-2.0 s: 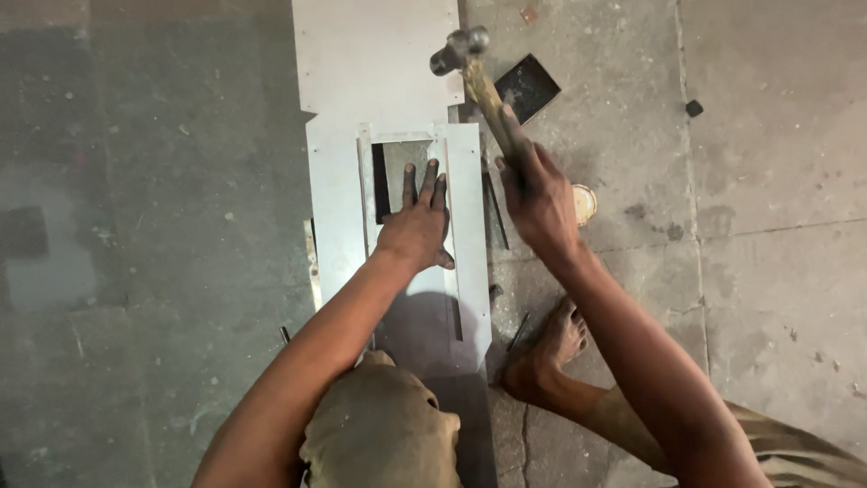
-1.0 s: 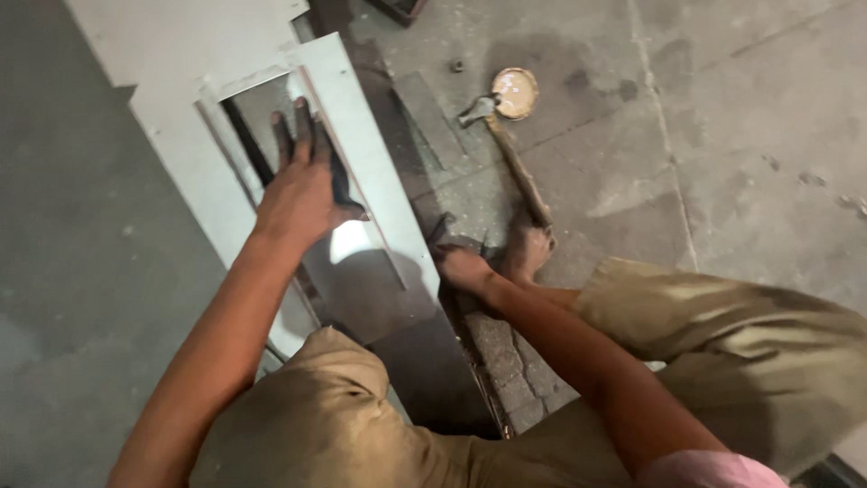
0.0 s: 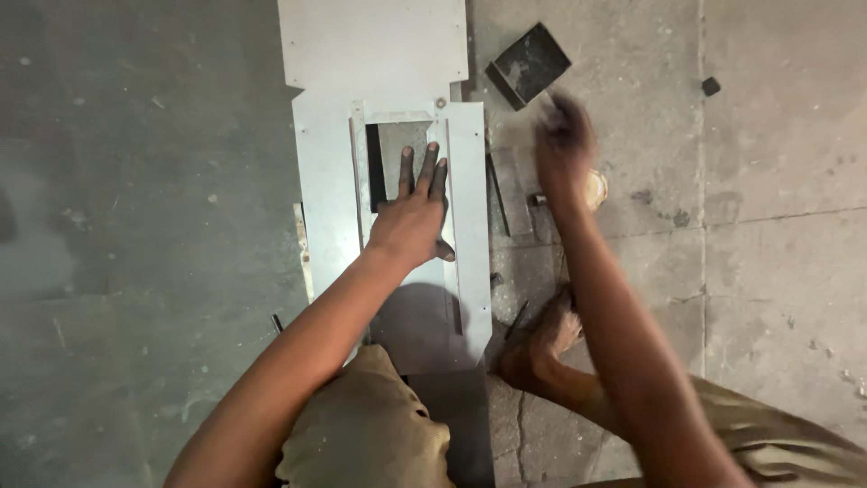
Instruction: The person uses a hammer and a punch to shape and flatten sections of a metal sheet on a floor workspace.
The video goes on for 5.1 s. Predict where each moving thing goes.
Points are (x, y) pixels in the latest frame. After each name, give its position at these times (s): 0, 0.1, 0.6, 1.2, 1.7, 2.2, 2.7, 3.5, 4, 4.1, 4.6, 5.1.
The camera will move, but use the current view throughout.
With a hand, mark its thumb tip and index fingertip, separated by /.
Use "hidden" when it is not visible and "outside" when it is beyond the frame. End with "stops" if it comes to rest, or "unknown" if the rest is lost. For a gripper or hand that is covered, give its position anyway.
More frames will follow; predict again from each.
ball-peen hammer with wooden handle: (555, 233) (565, 224) (555, 159) (505, 123) (428, 40) (439, 25) (437, 40) (545, 66) (511, 147) (558, 152) (568, 296) (568, 296)
metal sheet with rectangular cutout: (389, 129) (390, 127) (389, 123) (389, 126) (390, 131) (390, 132) (389, 135) (390, 137) (389, 134) (388, 133) (378, 94) (387, 80)
left hand: (449, 262)/(439, 161) (450, 260)/(439, 160) (448, 257)/(439, 156) (450, 259)/(440, 161) (452, 259)/(438, 158) (453, 258)/(441, 158) (450, 257)/(439, 159) (450, 253)/(439, 155) (449, 260)/(439, 159) (449, 251)/(439, 151) (434, 96)/(430, 78) (422, 87)/(424, 75)
right hand: (534, 139)/(552, 108) (553, 196)/(589, 174) (554, 206)/(574, 190) (509, 166)/(529, 162) (446, 111)/(454, 82) (454, 98)/(470, 66) (442, 96)/(464, 71) (549, 144)/(569, 149) (518, 204)/(533, 194) (540, 212)/(553, 207) (564, 180)/(576, 176) (533, 87)/(537, 86)

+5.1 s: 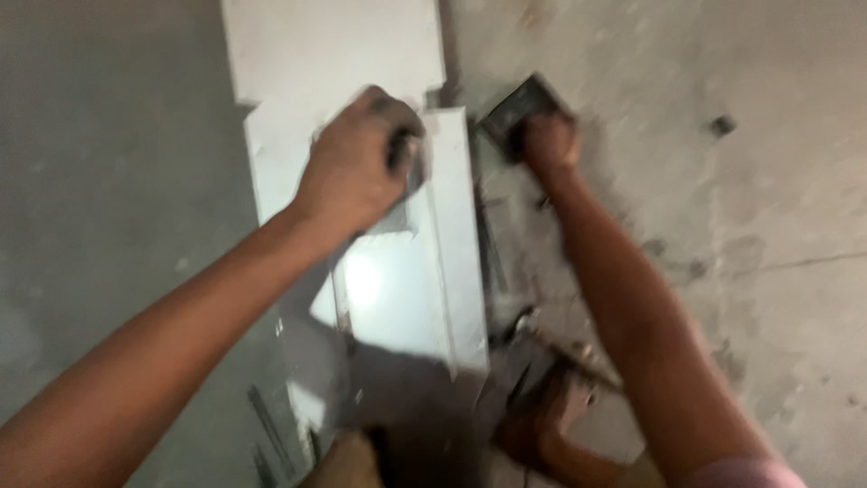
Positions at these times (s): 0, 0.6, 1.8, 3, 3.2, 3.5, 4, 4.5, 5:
ball-peen hammer with wooden handle: (569, 358) (569, 358) (569, 358) (569, 358) (569, 358) (569, 358) (569, 352) (572, 409) (486, 436)
metal sheet with rectangular cutout: (359, 149) (357, 153) (358, 175) (357, 206) (362, 208) (363, 211) (364, 192) stops
left hand: (398, 155)/(402, 140) (290, 367)/(301, 363) (312, 346)/(308, 343) (289, 354)/(301, 364) (304, 350)/(310, 373) (311, 344)/(313, 374) (407, 447)/(424, 425) (437, 304)/(409, 294) (446, 303)/(408, 282)
right hand: (528, 131)/(533, 130) (583, 111)/(586, 106) (447, 332)/(460, 336) (498, 343)/(492, 331) (486, 343)/(489, 335) (488, 341)/(492, 331) (548, 331)/(553, 316) (572, 438)/(592, 411) (493, 463)/(507, 446)

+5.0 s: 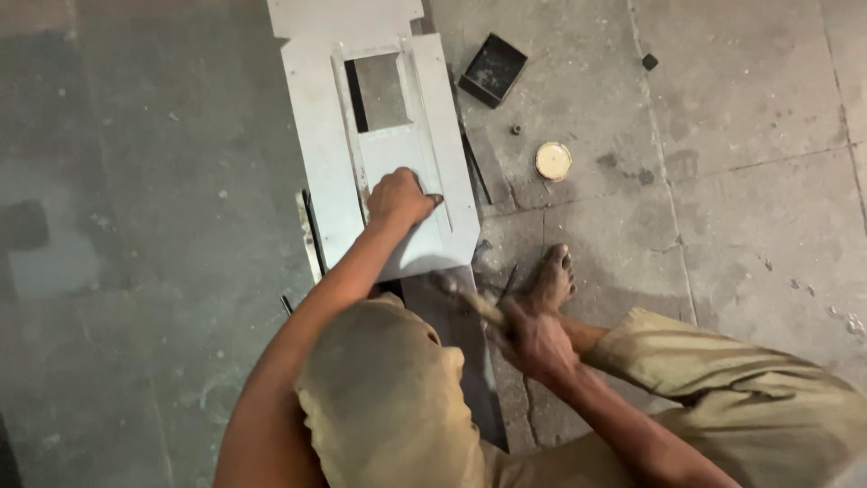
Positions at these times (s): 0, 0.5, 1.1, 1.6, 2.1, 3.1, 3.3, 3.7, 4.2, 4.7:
ball-peen hammer with wooden handle: (485, 308) (479, 362) (489, 366) (505, 296) (497, 290) (792, 393) (506, 284) (547, 279) (608, 272) (558, 223)
metal sheet with rectangular cutout: (371, 88) (381, 112) (382, 119) (370, 93) (369, 82) (370, 88) (367, 81) (369, 85) (367, 74) (358, 73)
left hand: (442, 200)/(410, 191) (441, 201)/(409, 190) (443, 199)/(413, 192) (444, 198)/(414, 191) (443, 196)/(416, 191) (442, 202)/(417, 206) (443, 196)/(416, 203) (441, 201)/(419, 216) (336, 153)/(311, 159) (343, 106)/(331, 99)
right hand: (494, 332)/(504, 322) (482, 330)/(477, 307) (456, 255)/(462, 239) (524, 333)/(532, 308) (511, 318)/(522, 297) (631, 330)/(654, 296) (520, 313)/(544, 278) (635, 345)/(670, 295) (572, 309)/(580, 296) (518, 261)/(524, 247)

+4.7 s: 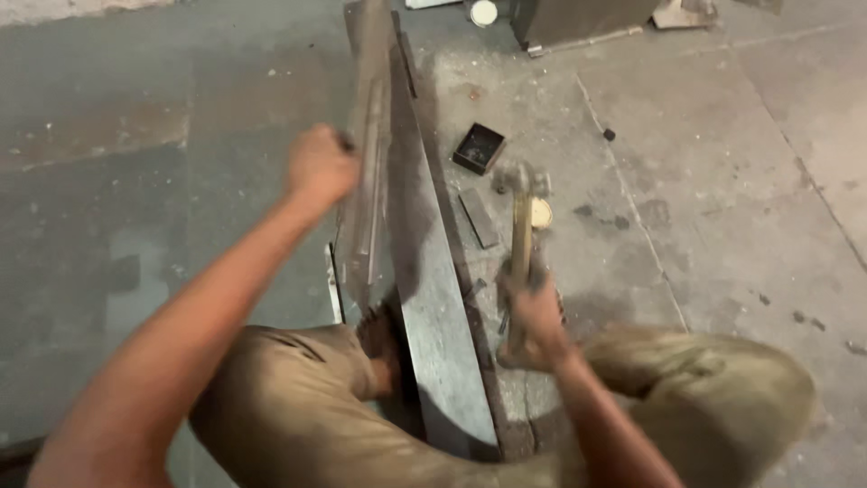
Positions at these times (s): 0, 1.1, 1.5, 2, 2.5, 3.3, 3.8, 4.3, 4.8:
ball-peen hammer with wooden handle: (522, 241) (514, 210) (493, 251) (517, 241) (503, 152) (476, 245) (519, 211) (466, 239) (516, 244)
metal sheet with rectangular cutout: (366, 142) (451, 205) (446, 205) stops
small black open box: (478, 148) (478, 148) (478, 148) (478, 148) (483, 148) (551, 170) stops
left hand: (354, 163)/(348, 160) (430, 219)/(418, 221) (429, 218)/(415, 221) (426, 221)/(412, 225) (428, 212)/(413, 219) (425, 220)/(404, 220) stops
right hand: (495, 277)/(501, 268) (504, 242)/(512, 232) (485, 268)/(501, 254) (495, 252)/(503, 246) (496, 161)/(496, 142) (476, 251)/(484, 237) (498, 217)/(508, 214) (475, 237)/(478, 237) (493, 256)/(494, 254)

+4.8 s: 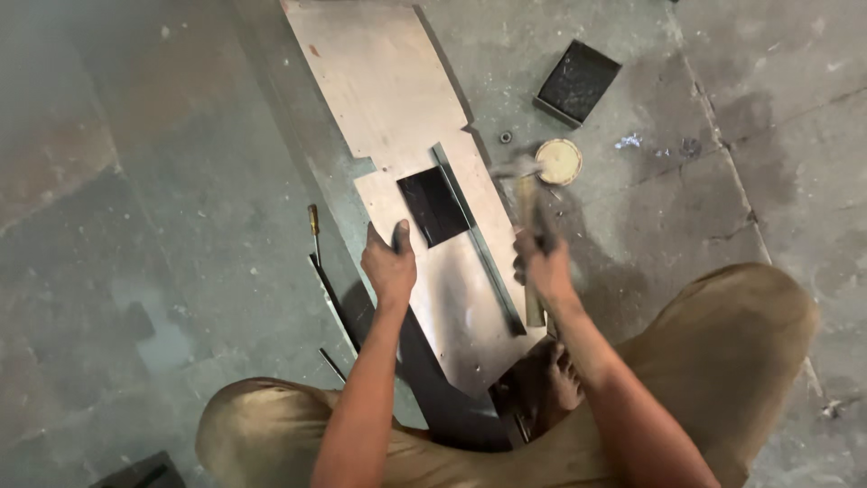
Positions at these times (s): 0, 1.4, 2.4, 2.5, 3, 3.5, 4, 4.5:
ball-peen hammer with wooden handle: (530, 228) (480, 217) (647, 121) (639, 119) (586, 254) (522, 236) (464, 289) (530, 211)
metal sheet with rectangular cutout: (423, 187) (422, 187) outside (319, 137) (442, 247) (461, 248) (458, 251) (454, 249)
left hand: (405, 222)/(384, 221) (404, 222)/(385, 216) (253, 182)/(239, 161) (271, 203)/(267, 175) (334, 209)/(316, 213) (379, 193)/(368, 197) (378, 203)/(374, 205) (374, 204)/(364, 206)
right hand: (502, 249)/(505, 237) (462, 223)/(468, 207) (613, 153)/(603, 101) (605, 154)/(605, 102) (560, 276)/(573, 244) (498, 266)/(514, 237) (476, 295)/(485, 252) (490, 236)/(500, 240)

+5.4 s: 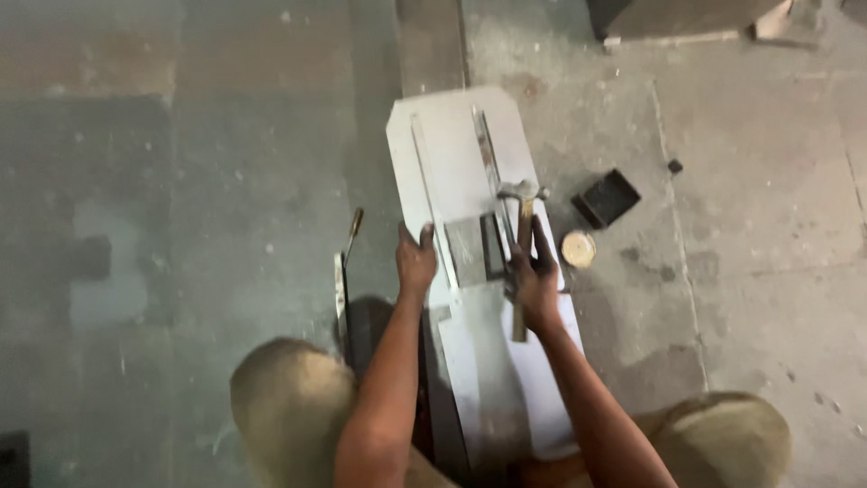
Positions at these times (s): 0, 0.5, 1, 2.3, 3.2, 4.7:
ball-peen hammer with wooden handle: (523, 247) (514, 314) (681, 304) (472, 266) (497, 320) (484, 259)
right hand: (505, 254)/(511, 242) (511, 320)/(521, 293) (602, 317)/(602, 315) (471, 286)/(483, 272) (495, 362)/(510, 352) (483, 299)/(498, 292)

